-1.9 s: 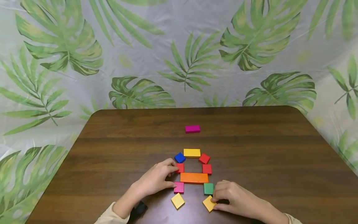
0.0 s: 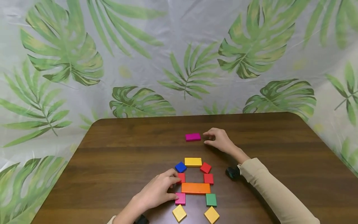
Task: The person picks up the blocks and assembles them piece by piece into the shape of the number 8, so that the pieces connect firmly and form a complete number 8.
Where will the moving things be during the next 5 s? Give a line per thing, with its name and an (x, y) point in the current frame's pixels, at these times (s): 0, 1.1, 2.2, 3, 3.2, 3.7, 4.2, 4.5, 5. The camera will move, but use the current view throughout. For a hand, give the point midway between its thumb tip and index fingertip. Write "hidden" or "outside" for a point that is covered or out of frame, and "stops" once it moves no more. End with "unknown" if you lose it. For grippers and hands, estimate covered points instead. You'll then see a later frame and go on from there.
magenta rectangular block: (193, 137) (194, 137) (212, 147) (225, 157) (227, 159) (235, 169) (243, 189) (246, 201) outside
right hand: (205, 138) (201, 137) (219, 146) (233, 157) (234, 158) (241, 170) (249, 187) (252, 200) (247, 221)

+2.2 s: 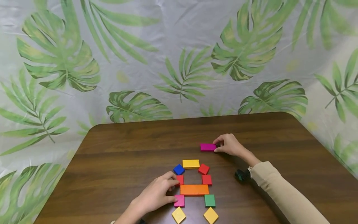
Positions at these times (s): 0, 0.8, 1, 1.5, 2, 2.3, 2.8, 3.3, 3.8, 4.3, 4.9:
magenta rectangular block: (208, 147) (221, 157) (223, 159) (231, 168) (238, 187) (241, 199) (238, 221) outside outside outside outside
right hand: (216, 147) (229, 157) (230, 159) (238, 169) (246, 186) (248, 198) (245, 219) outside outside outside outside

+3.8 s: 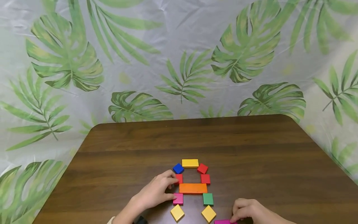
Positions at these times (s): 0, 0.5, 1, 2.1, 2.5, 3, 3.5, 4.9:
magenta rectangular block: (224, 222) (217, 222) outside outside outside outside (192, 223) (192, 223)
right hand: (234, 223) (231, 223) outside outside outside outside (198, 223) (206, 214)

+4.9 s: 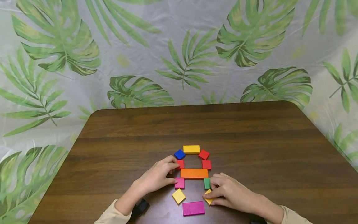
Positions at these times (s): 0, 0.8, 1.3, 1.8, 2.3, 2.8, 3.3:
right hand: (208, 200) (208, 201) (203, 203) stops

